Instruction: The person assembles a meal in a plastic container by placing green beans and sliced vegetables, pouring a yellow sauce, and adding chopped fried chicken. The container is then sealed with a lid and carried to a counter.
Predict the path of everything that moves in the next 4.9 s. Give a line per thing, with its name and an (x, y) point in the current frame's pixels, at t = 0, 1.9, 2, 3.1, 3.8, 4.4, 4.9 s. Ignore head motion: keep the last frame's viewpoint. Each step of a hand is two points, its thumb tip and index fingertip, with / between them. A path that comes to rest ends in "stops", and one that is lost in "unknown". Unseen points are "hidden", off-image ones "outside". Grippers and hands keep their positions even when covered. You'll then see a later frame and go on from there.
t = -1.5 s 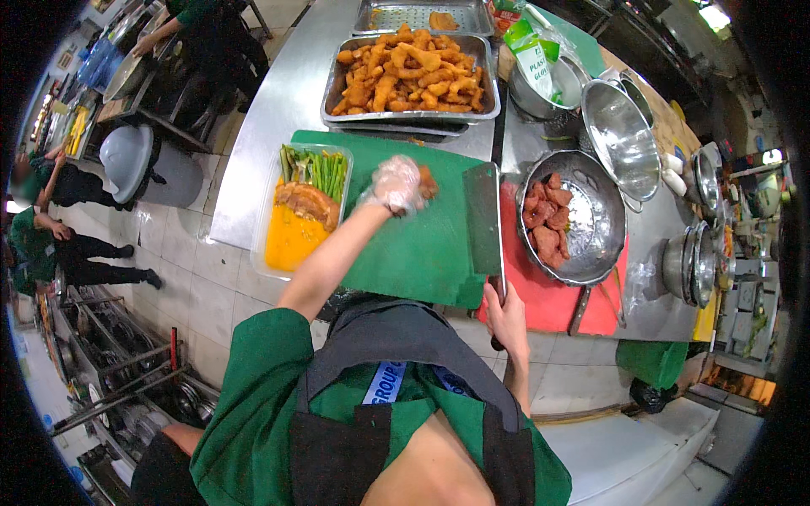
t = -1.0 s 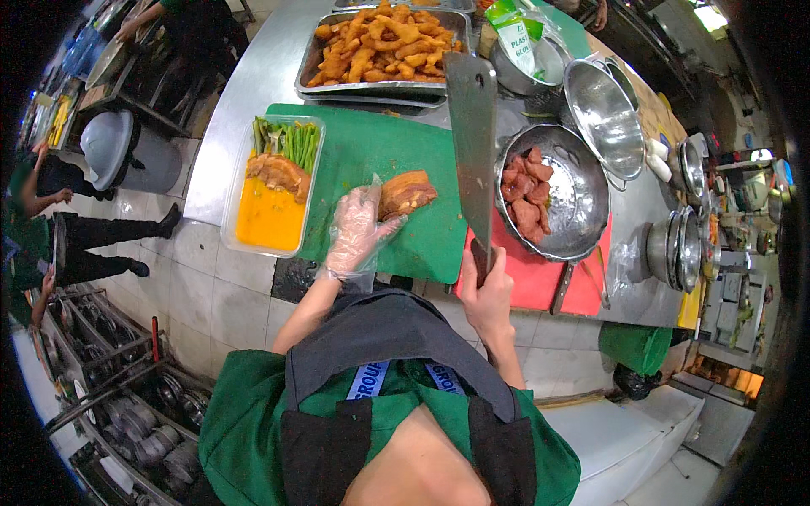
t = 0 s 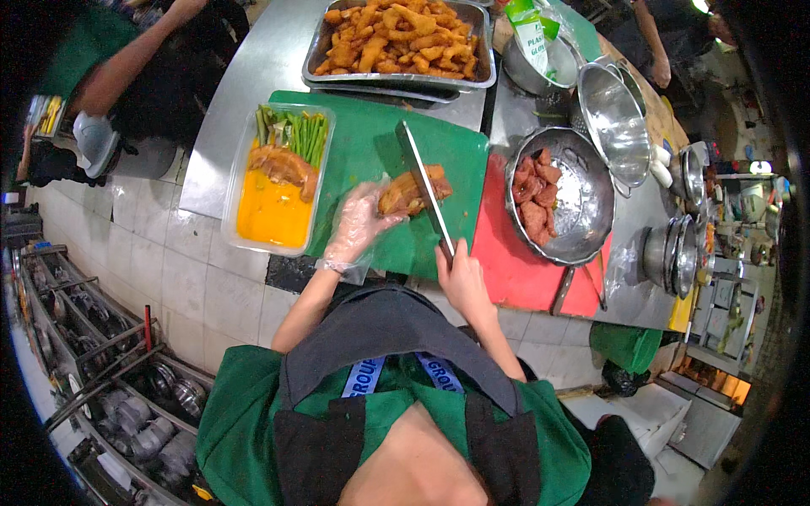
steel cleaver: (427, 190) (393, 205) (394, 204) (481, 245) (462, 234) (427, 211) (324, 202)
piece of fried meat: (413, 192) (412, 194) (413, 193) (384, 212) (419, 198) (398, 187) (287, 189)
left hand: (400, 218)/(385, 185) (369, 220)/(369, 212) (371, 220)/(371, 213) (415, 231)/(423, 195) (444, 226)/(417, 176) (412, 219)/(409, 164) (300, 214)/(289, 167)
right hand: (436, 250)/(452, 248) (415, 265)/(433, 261) (414, 263)/(431, 260) (491, 297)/(491, 304) (480, 281)/(480, 290) (451, 270)/(449, 272) (361, 241)/(368, 249)

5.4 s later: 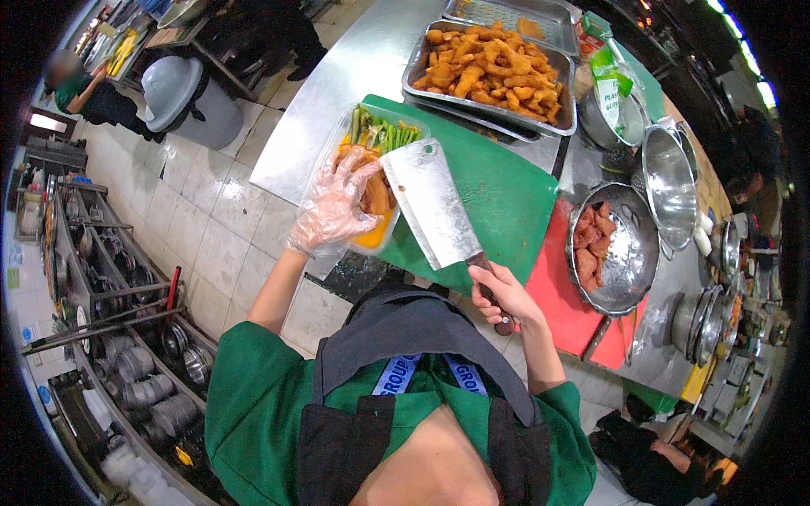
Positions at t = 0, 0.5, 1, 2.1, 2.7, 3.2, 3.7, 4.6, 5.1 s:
steel cleaver: (435, 215) (535, 240) (525, 253) (526, 251) (531, 226) (508, 224) (503, 184) (498, 184) (540, 207)
piece of fried meat: (530, 29) (530, 29) (535, 32) (547, 16) (490, 213) (485, 211) (484, 211) (484, 217) (494, 211)
left hand: (377, 217)/(376, 165) (395, 110)/(390, 64) (533, 36)/(521, 29) (535, 25)/(514, 19) (474, 229)/(467, 197) (469, 232)/(467, 199) (470, 228)/(467, 195) (476, 244)/(465, 211) (485, 242)/(489, 205)
right hand: (473, 268)/(477, 279) (538, 298)/(535, 308) (523, 311)/(521, 322) (526, 305)/(521, 312) (524, 296)/(533, 297) (508, 283)/(522, 286) (505, 234)/(518, 237) (502, 246)/(515, 249) (535, 265)/(545, 269)

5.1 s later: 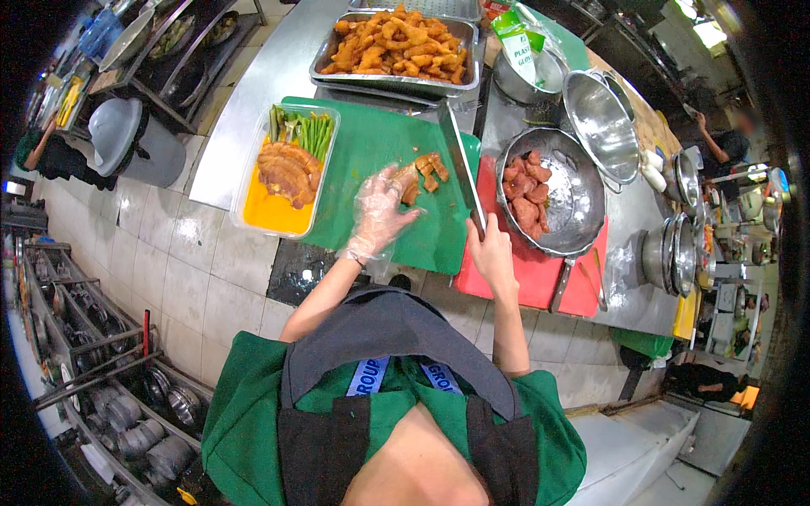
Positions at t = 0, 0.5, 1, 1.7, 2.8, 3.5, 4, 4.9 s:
steel cleaver: (462, 164) (451, 179) (454, 175) (434, 167) (396, 180) (378, 175) (479, 174) (484, 206)
left hand: (416, 212)/(411, 173) (432, 198)/(427, 143) (401, 208)/(385, 169) (405, 206)/(399, 175) (379, 202)/(368, 179) (363, 195)/(361, 189) (392, 189)/(379, 167) (430, 155)/(435, 144)
right hand: (469, 222)/(482, 224) (460, 232)/(475, 234) (461, 237)/(474, 239) (447, 244)/(458, 245) (406, 239)/(422, 240) (395, 232)/(411, 232) (472, 240)/(477, 245) (481, 264)/(484, 275)

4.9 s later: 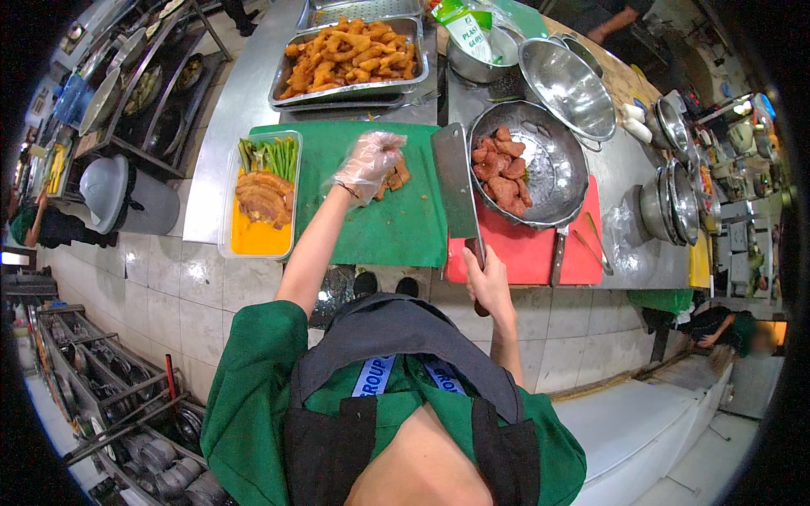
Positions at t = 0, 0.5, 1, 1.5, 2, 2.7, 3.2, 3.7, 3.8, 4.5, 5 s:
steel cleaver: (458, 192) (455, 194) (444, 211) (427, 209) (429, 209) (432, 212) (430, 212) (330, 210) (303, 218) (326, 218) (415, 171)
piece of fried meat: (391, 176) (393, 177) (353, 201) (368, 201) (392, 189) (411, 195) (424, 195) (321, 200) (293, 209) (271, 221) (265, 216)
left hand: (398, 154)/(400, 142) (408, 159)/(400, 140) (394, 210)/(393, 178) (384, 215)/(349, 177) (395, 212)/(386, 162) (424, 220)/(415, 169) (434, 222)/(434, 184) (337, 218)/(327, 184) (311, 224)/(298, 192) (285, 234)/(275, 205) (247, 217)/(226, 191)
right hand: (466, 251)/(472, 261) (464, 252)/(467, 258) (462, 264)/(462, 272) (456, 253)/(459, 262) (457, 251)/(462, 262) (455, 251)/(463, 264) (457, 253)/(460, 261) (376, 246)/(381, 251) (348, 247)/(355, 253) (372, 252)/(382, 261) (445, 224)/(464, 218)

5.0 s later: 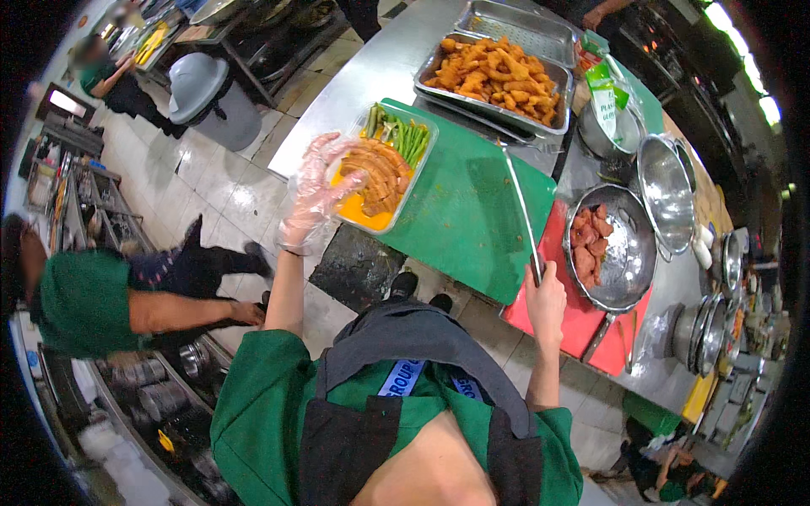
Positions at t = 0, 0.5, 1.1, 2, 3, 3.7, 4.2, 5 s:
left hand: (360, 181)/(350, 147) (213, 305)/(221, 263) (267, 444)/(265, 440) (276, 476)/(275, 474) (264, 485)/(266, 483) (264, 491)/(265, 488) (270, 485)/(273, 482) (213, 419)/(215, 414)
right hand: (527, 269)/(543, 271) (516, 242)/(522, 233) (235, 383)/(227, 382) (112, 471)/(111, 473) (106, 464)/(106, 468) (117, 475)/(116, 478) unknown

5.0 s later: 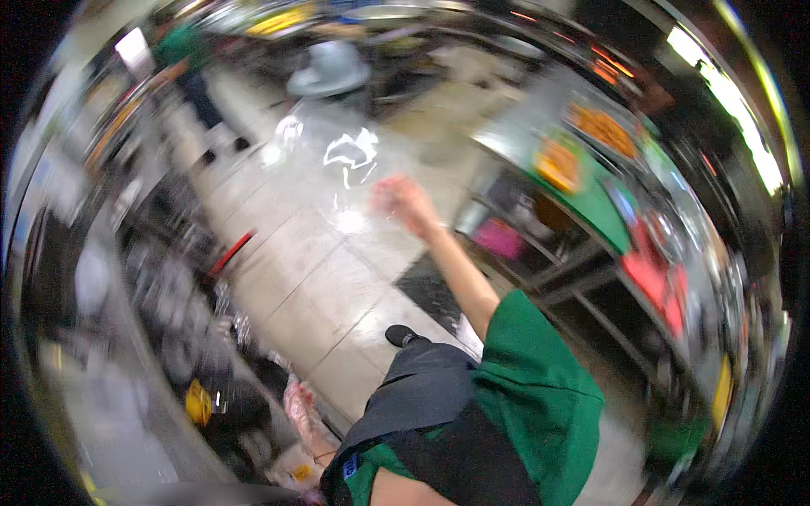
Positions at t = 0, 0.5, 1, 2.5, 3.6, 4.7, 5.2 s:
clear plastic lid: (386, 202) (583, 228) (604, 142) (550, 172) (554, 164) stops
left hand: (294, 386)/(295, 382) (411, 236)/(404, 234) (507, 155)/(505, 157) (550, 129)/(547, 130) (527, 160)/(520, 163) (540, 175)/(539, 178) (551, 184)/(549, 190)
right hand: (393, 180)/(384, 179) (622, 246)/(618, 234) (615, 162)/(614, 144) (579, 156)/(580, 158) (568, 198)/(567, 199) (560, 203)/(565, 203) (579, 188)/(582, 186)

